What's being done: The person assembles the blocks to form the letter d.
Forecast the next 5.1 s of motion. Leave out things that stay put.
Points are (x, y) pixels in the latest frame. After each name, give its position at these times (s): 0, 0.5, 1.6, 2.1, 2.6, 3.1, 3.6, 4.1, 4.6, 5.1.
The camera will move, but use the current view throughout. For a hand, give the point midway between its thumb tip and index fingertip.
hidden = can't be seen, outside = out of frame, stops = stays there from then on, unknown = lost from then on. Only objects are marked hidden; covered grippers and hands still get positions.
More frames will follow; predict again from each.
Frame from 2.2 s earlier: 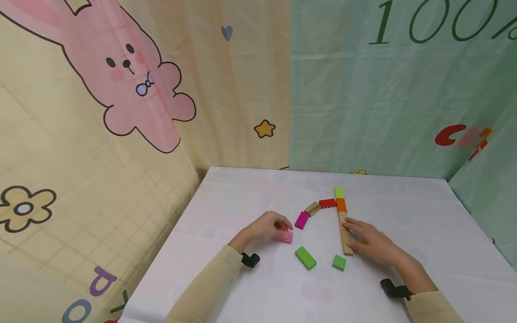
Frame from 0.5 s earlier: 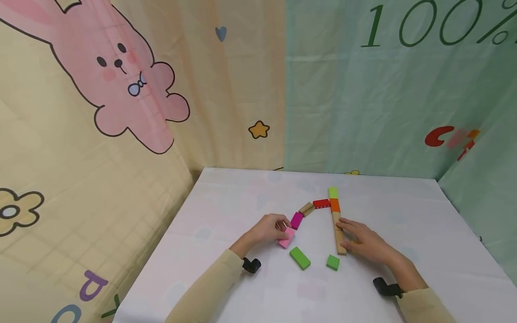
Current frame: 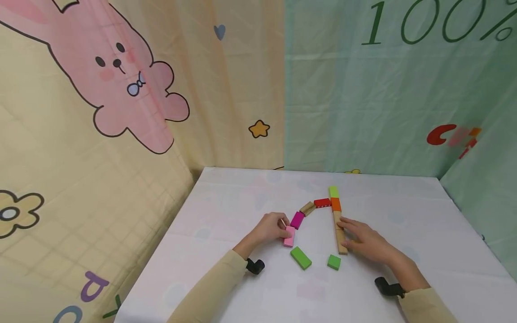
left hand: (289, 233) (290, 235) (293, 235) (294, 234) (294, 234) (290, 226) (294, 224) (298, 227) unknown

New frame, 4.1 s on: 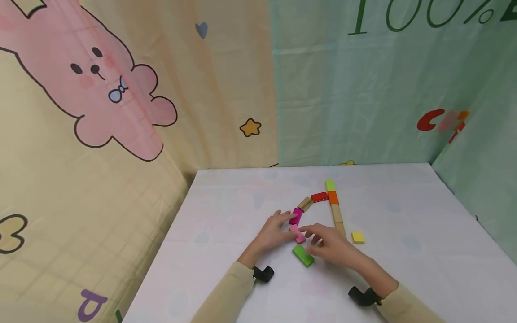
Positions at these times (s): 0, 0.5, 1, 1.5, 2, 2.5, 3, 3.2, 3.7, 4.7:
long green block: (303, 256) (303, 256) (300, 259) (301, 262) (300, 264) (302, 264) (305, 257) (308, 255) (314, 250) (315, 247)
right hand: (301, 243) (297, 251) (297, 258) (297, 262) (296, 265) (296, 262) (301, 256) (304, 252) (309, 247) (311, 244)

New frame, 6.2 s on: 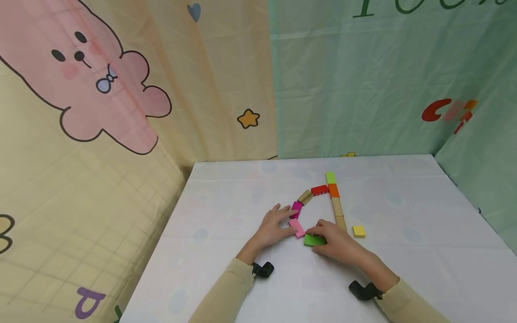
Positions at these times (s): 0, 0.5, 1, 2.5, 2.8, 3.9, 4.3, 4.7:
right hand: (307, 244) (307, 243) (312, 239) (331, 251) (331, 251) (329, 246) stops

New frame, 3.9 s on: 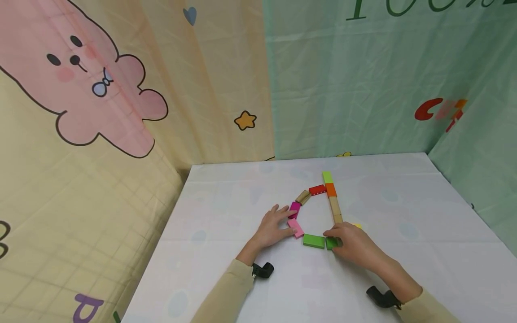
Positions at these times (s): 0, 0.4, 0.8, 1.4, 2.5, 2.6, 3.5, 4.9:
right hand: (328, 245) (328, 245) (326, 245) (326, 242) (345, 226) (348, 225) (356, 232) (355, 235)

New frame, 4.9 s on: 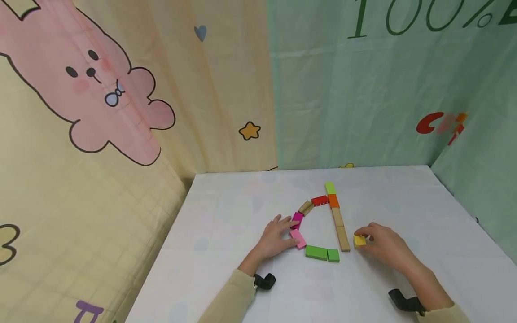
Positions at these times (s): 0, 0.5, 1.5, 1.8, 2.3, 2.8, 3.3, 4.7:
yellow square block: (359, 240) (352, 246) (346, 255) stops
right hand: (357, 245) (349, 251) (342, 260) (342, 259) (342, 260) (341, 260) (343, 255) (360, 226)

